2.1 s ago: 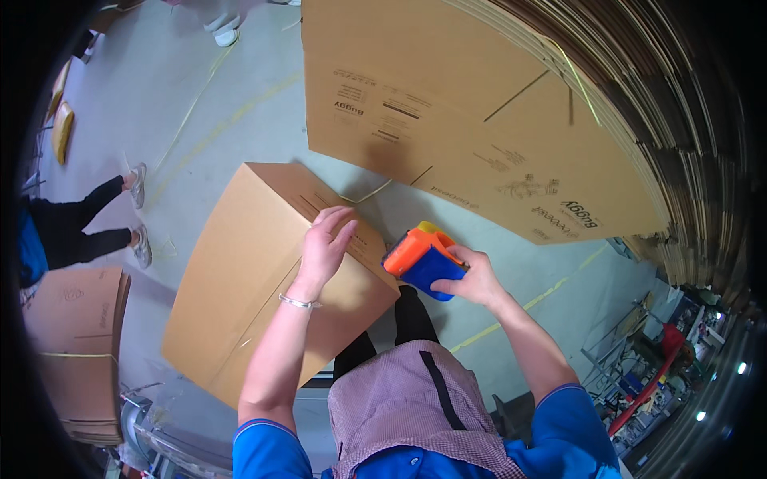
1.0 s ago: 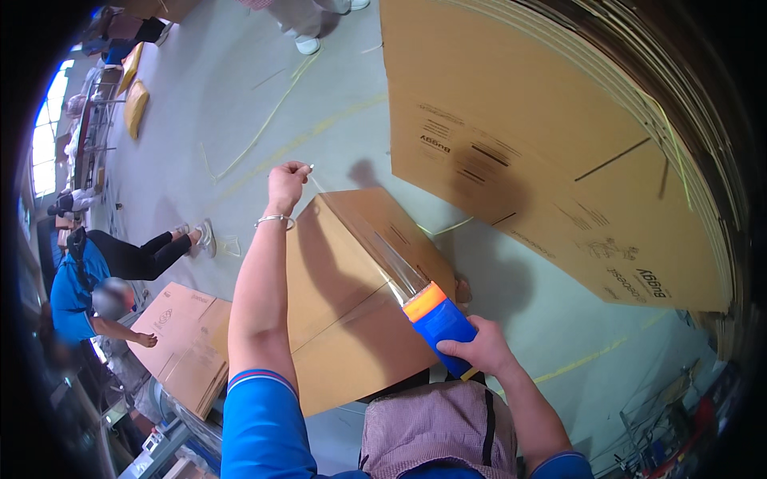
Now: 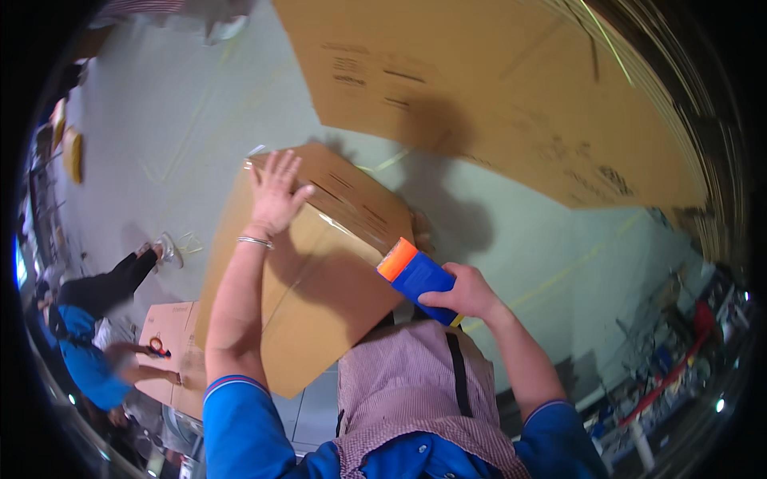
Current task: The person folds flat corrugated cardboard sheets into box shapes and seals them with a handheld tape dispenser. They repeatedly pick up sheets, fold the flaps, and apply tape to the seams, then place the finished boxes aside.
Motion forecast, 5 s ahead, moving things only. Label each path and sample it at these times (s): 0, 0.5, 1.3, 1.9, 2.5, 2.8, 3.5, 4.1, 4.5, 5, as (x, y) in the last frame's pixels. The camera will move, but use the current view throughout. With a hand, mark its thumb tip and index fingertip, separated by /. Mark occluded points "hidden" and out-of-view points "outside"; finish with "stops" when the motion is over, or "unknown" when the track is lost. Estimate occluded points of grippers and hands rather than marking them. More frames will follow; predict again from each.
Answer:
blue and orange tape dispenser: (419, 280) (439, 299) (433, 273) (417, 294) (334, 238) (322, 303) (352, 387) (347, 383) (344, 365) (333, 359)
brown Buggy cardboard box: (306, 266) (317, 263) (299, 264) (297, 266) (251, 225) (261, 225) (263, 252) (263, 252) (263, 252) (271, 262)
left hand: (311, 190)/(297, 159) (307, 196)/(302, 177) (402, 277)/(397, 263) (270, 168)/(263, 167) (269, 366)/(276, 365) (291, 349)/(297, 338) (311, 395)/(320, 390) (294, 377)/(294, 374) (249, 346)/(252, 344) (263, 332)/(251, 337)
right hand: (425, 300)/(438, 277) (432, 312)/(449, 304) (411, 287)/(436, 276) (402, 294)/(423, 290) (326, 252)/(341, 236) (327, 321)/(330, 297) (378, 411)/(355, 377) (361, 402)/(354, 372) (345, 377)/(354, 358) (329, 369)/(345, 351)

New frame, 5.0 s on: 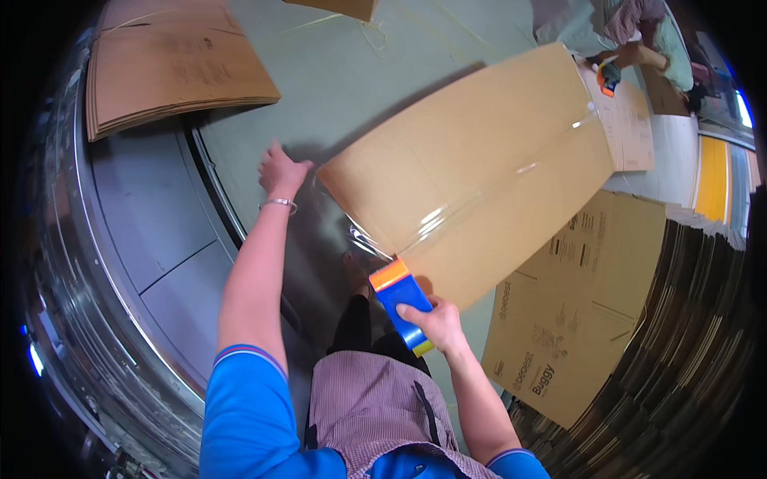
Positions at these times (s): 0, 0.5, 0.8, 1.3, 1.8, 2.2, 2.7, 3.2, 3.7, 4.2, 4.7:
blue and orange tape dispenser: (401, 303) (424, 340) (455, 373) (456, 367) (427, 333) (468, 352) (474, 336) (461, 326) (443, 318) (464, 318) (514, 209)
brown Buggy cardboard box: (473, 186) (463, 188) (465, 202) (466, 198) (464, 191) (458, 184) (460, 167) (479, 173) (477, 168) (455, 154) (577, 5)
left hand: (311, 164)/(283, 143) (371, 239)/(373, 198) (372, 244)/(376, 197) (376, 250)/(376, 199) (412, 300)/(401, 270) (412, 309)/(413, 303) (424, 284)/(403, 278) (328, 187)/(306, 184) (293, 158)/(308, 165) (294, 223)/(296, 217) (507, 100)/(506, 103)
right hand: (399, 309)/(415, 309) (426, 355)/(437, 341) (455, 383)/(466, 371) (454, 376)/(467, 365) (418, 336)/(435, 335) (462, 356)/(478, 354) (470, 340)/(483, 340) (452, 322)/(465, 330) (440, 315)/(444, 323) (453, 315)/(458, 324) (510, 220)/(513, 228)

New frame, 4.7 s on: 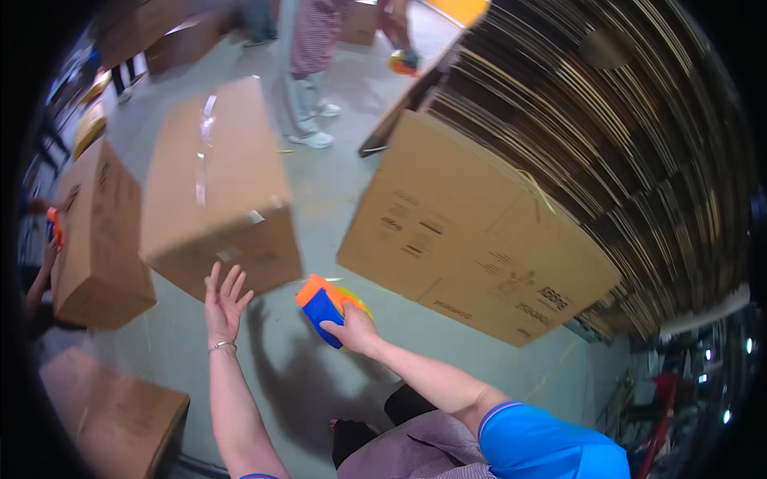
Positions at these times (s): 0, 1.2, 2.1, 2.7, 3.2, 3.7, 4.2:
blue and orange tape dispenser: (328, 309) (603, 332) (595, 330) (559, 265) (430, 233) (430, 216) (367, 303)
brown Buggy cardboard box: (467, 234) (485, 275) (444, 333) (380, 376) (303, 376) (307, 371) (311, 392)
left hand: (222, 281)/(236, 269) (494, 222)/(482, 216) (394, 282)/(370, 277) (196, 461)/(178, 438) (203, 460)/(199, 455) (226, 451)/(218, 446) (263, 452)/(233, 433)
right hand: (332, 322)/(349, 314) (601, 348)/(604, 341) (593, 353)/(600, 339) (546, 292)/(555, 276) (402, 253)/(424, 243) (395, 246)/(418, 230) (369, 333)/(379, 304)

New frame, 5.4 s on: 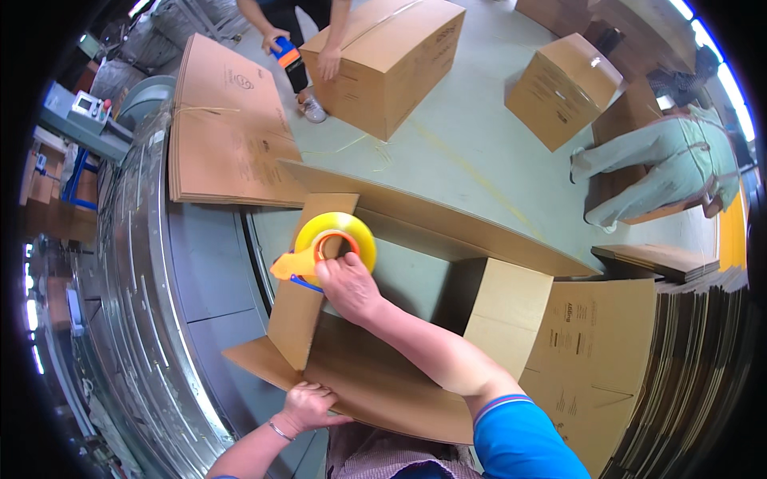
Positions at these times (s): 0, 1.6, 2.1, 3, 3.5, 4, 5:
blue and orange tape dispenser: (324, 251) (515, 164) (475, 226) (471, 216) (491, 172) (486, 194) (463, 265)
brown Buggy cardboard box: (401, 305) (419, 272) (405, 284) (405, 284) (419, 261) (409, 272) (400, 286)
left hand: (352, 417)/(331, 402) (410, 318)/(390, 297) (415, 319)/(402, 304) (410, 350)/(378, 344) (430, 331)/(418, 312) (427, 329)/(423, 314) (388, 293)/(380, 260)
right hand: (334, 283)/(334, 277) (511, 187)/(531, 176) (479, 244)/(489, 227) (470, 232)/(485, 207) (494, 194)/(504, 181) (478, 211)/(492, 197) (446, 286)/(462, 271)

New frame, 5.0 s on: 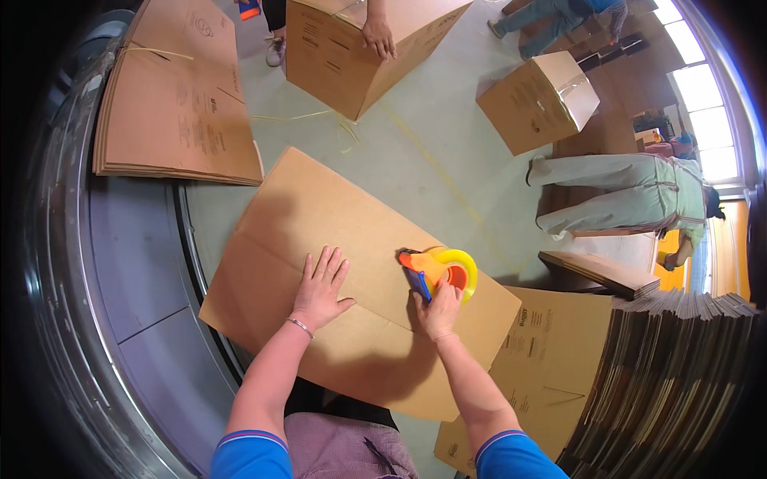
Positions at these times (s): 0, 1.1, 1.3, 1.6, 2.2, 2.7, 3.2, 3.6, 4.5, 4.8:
blue and orange tape dispenser: (437, 273) (312, 301) (315, 303) (322, 308) (335, 332) (337, 329) (339, 336) (330, 327) (316, 318) (293, 299)
brown Buggy cardboard box: (357, 287) (324, 285) stops
left hand: (352, 301)/(344, 262) (260, 286)/(268, 278) (267, 270)/(279, 267) (278, 280)/(289, 274) (301, 292)/(316, 287) (302, 317)/(315, 305) (307, 322)/(311, 313) (297, 314)/(304, 312) (280, 290)/(286, 288) (220, 240)/(222, 243)
right hand: (416, 294)/(436, 280) (317, 317)/(326, 300) (320, 318)/(329, 301) (331, 331)/(337, 306) (355, 362)/(343, 329) (353, 358)/(342, 325) (351, 360)/(343, 328) (347, 358)/(340, 324) (322, 342)/(333, 315) (298, 313)/(320, 299)

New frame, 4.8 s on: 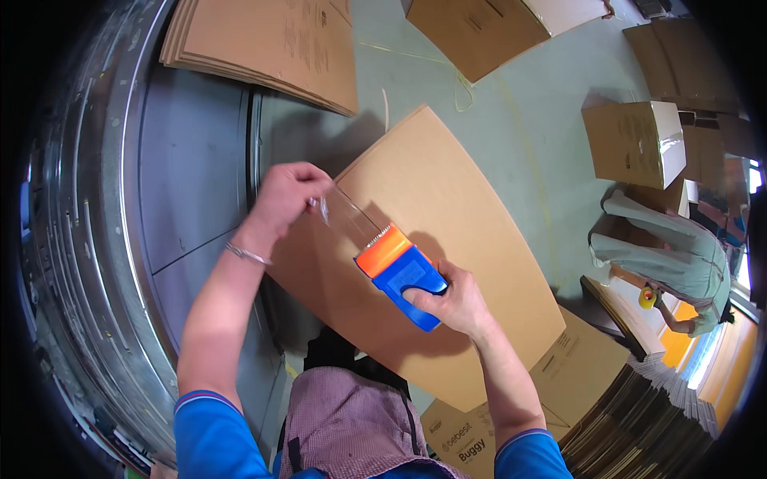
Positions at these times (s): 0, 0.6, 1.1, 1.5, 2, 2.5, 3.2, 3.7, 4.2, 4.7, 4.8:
blue and orange tape dispenser: (401, 275) (388, 252) (450, 311) (502, 365) (527, 382) (501, 362) (503, 404) (506, 406) (502, 394) (510, 387) (511, 387)
brown Buggy cardboard box: (413, 257) (412, 258) (434, 275) (446, 297) (482, 319) (515, 339) stops
left hand: (330, 184)/(331, 188) (320, 188)/(319, 163) (344, 162)/(330, 150) (390, 203)/(381, 174) unknown
right hand: (408, 296)/(427, 282) (385, 254)/(413, 261) (449, 331)/(461, 315) (499, 368)/(509, 369) (525, 393)/(528, 386) (494, 361)/(493, 357) (496, 415)/(499, 408) (499, 422)/(502, 408) (504, 406)/(490, 401) (514, 393)/(497, 394) (515, 394)/(498, 394)

